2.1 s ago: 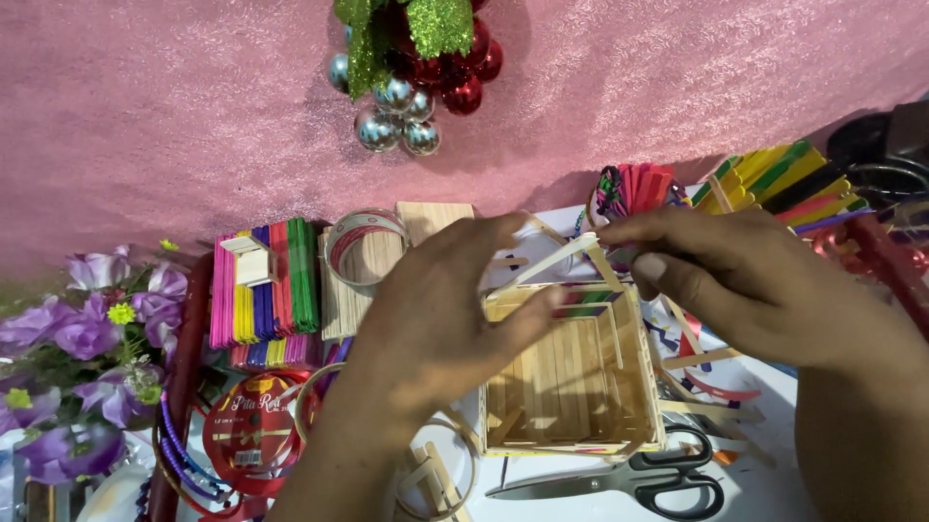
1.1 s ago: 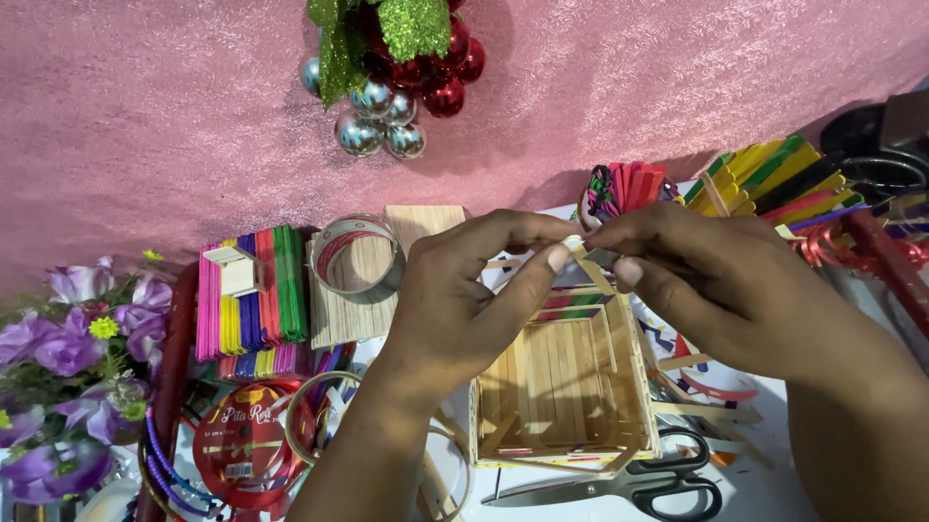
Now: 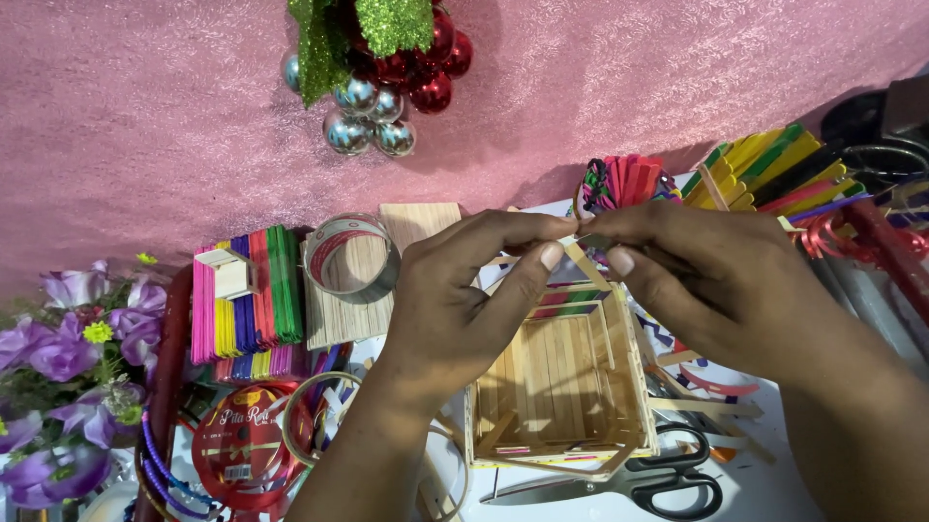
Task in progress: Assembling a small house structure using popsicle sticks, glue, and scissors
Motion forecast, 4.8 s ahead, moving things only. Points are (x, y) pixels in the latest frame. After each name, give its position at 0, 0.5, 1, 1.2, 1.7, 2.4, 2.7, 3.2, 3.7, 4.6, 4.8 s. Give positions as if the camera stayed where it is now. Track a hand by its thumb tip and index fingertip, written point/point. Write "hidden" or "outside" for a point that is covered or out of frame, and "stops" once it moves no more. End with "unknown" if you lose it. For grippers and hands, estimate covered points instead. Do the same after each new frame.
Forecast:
small metal craft knife: (627, 246) (633, 252) (640, 258) (643, 259) hidden hidden hidden hidden hidden hidden hidden
right hand: (618, 262)/(585, 233) (621, 269)/(592, 239) (615, 260)/(591, 237) (617, 262)/(594, 240) (625, 264)/(602, 246) (615, 266)/(603, 256) (625, 266)/(615, 251) (620, 265)/(607, 251) (622, 264)/(601, 250) (627, 259)/(603, 245) (621, 264)/(608, 244)

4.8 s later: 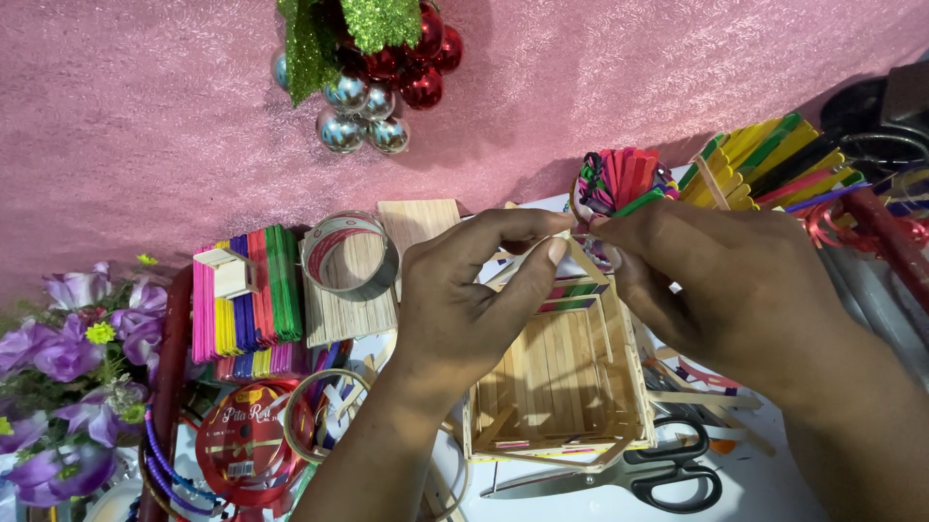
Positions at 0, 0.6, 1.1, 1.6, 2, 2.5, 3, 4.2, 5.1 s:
small metal craft knife: hidden (589, 265) (636, 258) (603, 257) (591, 252) (590, 250) (599, 251) (598, 252) hidden
right hand: (613, 256)/(600, 236) (619, 269)/(589, 227) (621, 284)/(575, 225) (612, 277)/(570, 208) (603, 275)/(570, 216) (598, 273)/(570, 222) stops

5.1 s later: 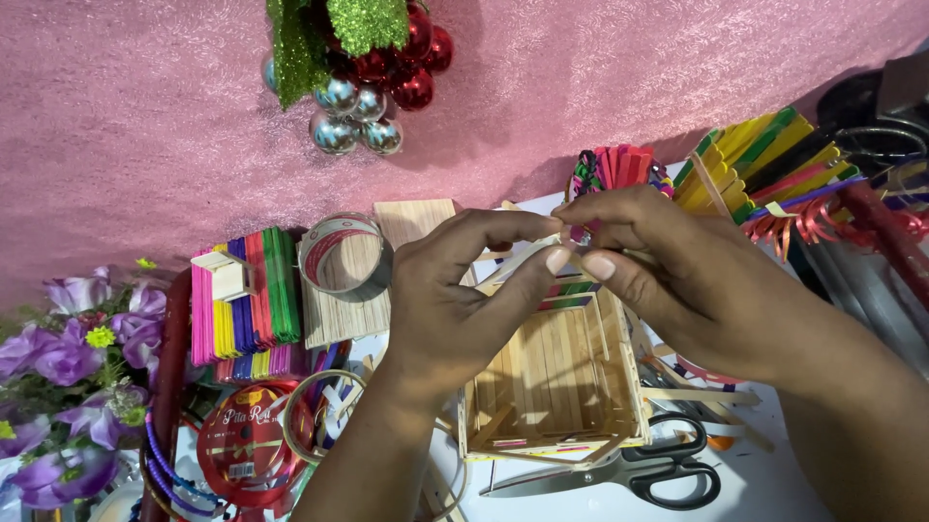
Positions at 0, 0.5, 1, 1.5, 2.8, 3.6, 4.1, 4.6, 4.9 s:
small metal craft knife: hidden hidden hidden hidden hidden hidden (639, 248) (646, 253) (615, 239)
left hand: (553, 253)/(548, 226) (549, 253)/(549, 229) (537, 251)/(549, 227) (545, 249)/(549, 227) (541, 254)/(553, 228) (555, 255)/(550, 231) (459, 307)/(468, 286) (463, 300)/(461, 304) (464, 300)/(464, 301)
right hand: (593, 272)/(563, 223) (596, 270)/(555, 229) (598, 270)/(554, 228) (588, 275)/(553, 222) (600, 268)/(560, 224) (599, 273)/(561, 234) (613, 265)/(571, 222) (591, 278)/(567, 231) (546, 269)/(547, 222)

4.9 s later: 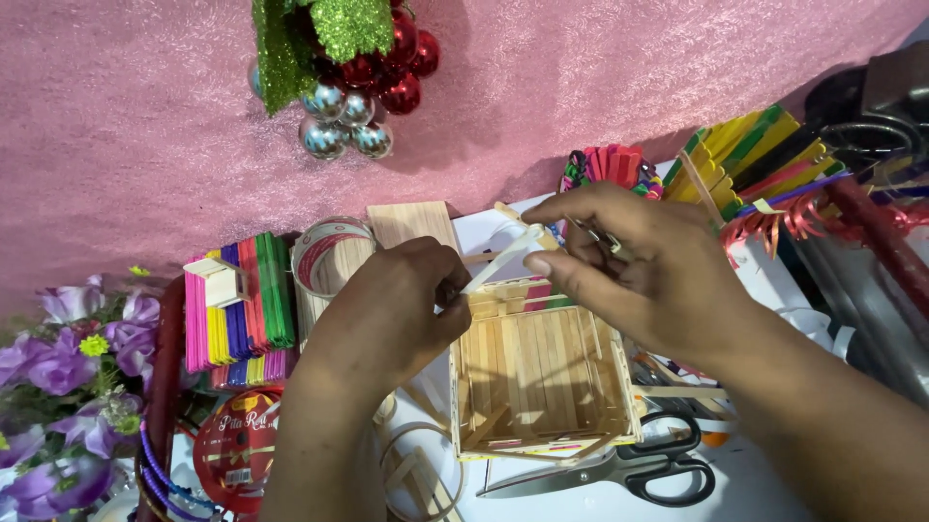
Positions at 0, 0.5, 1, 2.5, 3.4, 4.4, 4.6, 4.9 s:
popsicle stick house frame: (541, 360) (542, 359) (542, 360) (552, 351) (546, 415) (524, 367) (526, 382) (512, 414)
small metal craft knife: (602, 239) (609, 238) (604, 237) (729, 221) (734, 399) (721, 396) (718, 395) (712, 393)
left hand: (456, 301)/(457, 303) (460, 298)/(456, 299) (460, 296)/(461, 297) (440, 336)/(445, 291) (478, 467)/(459, 448) (513, 491)/(500, 470) (511, 515)/(502, 459) (405, 474)/(392, 471)
right hand: (535, 270)/(535, 223) (536, 245)/(546, 244) (534, 247)/(540, 243) (700, 232)/(682, 192) (726, 382)/(668, 314) (642, 324)/(600, 260) (688, 306)/(643, 234) (747, 405)/(673, 291)

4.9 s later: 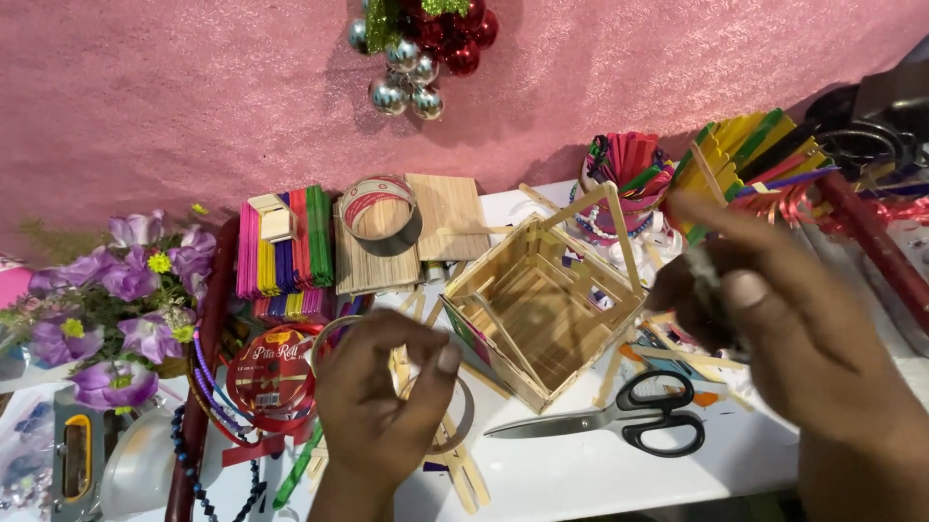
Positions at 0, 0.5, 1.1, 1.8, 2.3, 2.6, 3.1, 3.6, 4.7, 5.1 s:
popsicle stick house frame: (543, 306) (529, 289) (543, 293) (539, 287) (556, 302) (561, 309) (561, 302) (551, 305) (534, 317) (537, 304)
small metal craft knife: (710, 287) (712, 281) (713, 277) (688, 297) (708, 303) (707, 288) (669, 283) (656, 273) (651, 249) (653, 250)
left hand: (450, 347)/(439, 347) (481, 311)/(478, 280) (478, 366)/(462, 240) (461, 299)/(451, 226) (473, 278)/(469, 226) (486, 272)/(493, 231) (433, 258)/(442, 210) (486, 329)/(468, 278) (462, 274)/(474, 260) (503, 238)/(494, 204)
right hand: (737, 290)/(683, 210) (557, 311)/(494, 268) (670, 289)/(664, 263) (660, 317)/(633, 313) (687, 302)/(669, 295) (691, 265)/(670, 275) (690, 284)/(659, 282) (672, 284)/(671, 297) (668, 267)/(659, 257) (666, 270)/(653, 247)

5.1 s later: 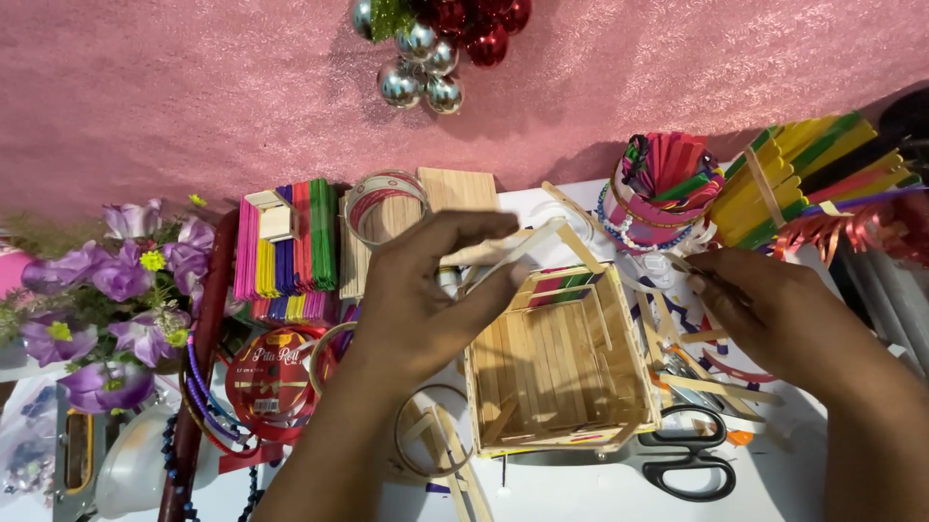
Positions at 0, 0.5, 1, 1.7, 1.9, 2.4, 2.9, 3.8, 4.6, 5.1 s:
popsicle stick house frame: (560, 352) (553, 344) (555, 338) (552, 328) (553, 331) (553, 326) (554, 329) (558, 327) stops
small metal craft knife: (688, 268) (686, 267) (676, 279) (606, 241) (605, 243) (625, 244) (646, 246) (592, 240) (595, 240) (615, 247)
left hand: (523, 268)/(514, 225) (553, 224)/(555, 216) (540, 230)/(553, 209) (539, 224)/(556, 205) (541, 223)/(558, 208) (538, 227)/(561, 212) (537, 228)/(559, 214) (569, 236)/(560, 211) (560, 236)/(560, 213) (559, 232)/(559, 212)
right hand: (702, 293)/(688, 264) (694, 288)/(685, 263) (668, 295)/(630, 230) (621, 267)/(581, 218) (621, 267)/(582, 221) (649, 264)/(584, 228) (604, 269)/(574, 244) (630, 261)/(603, 245) (628, 259)/(600, 242) (619, 264)/(590, 237)

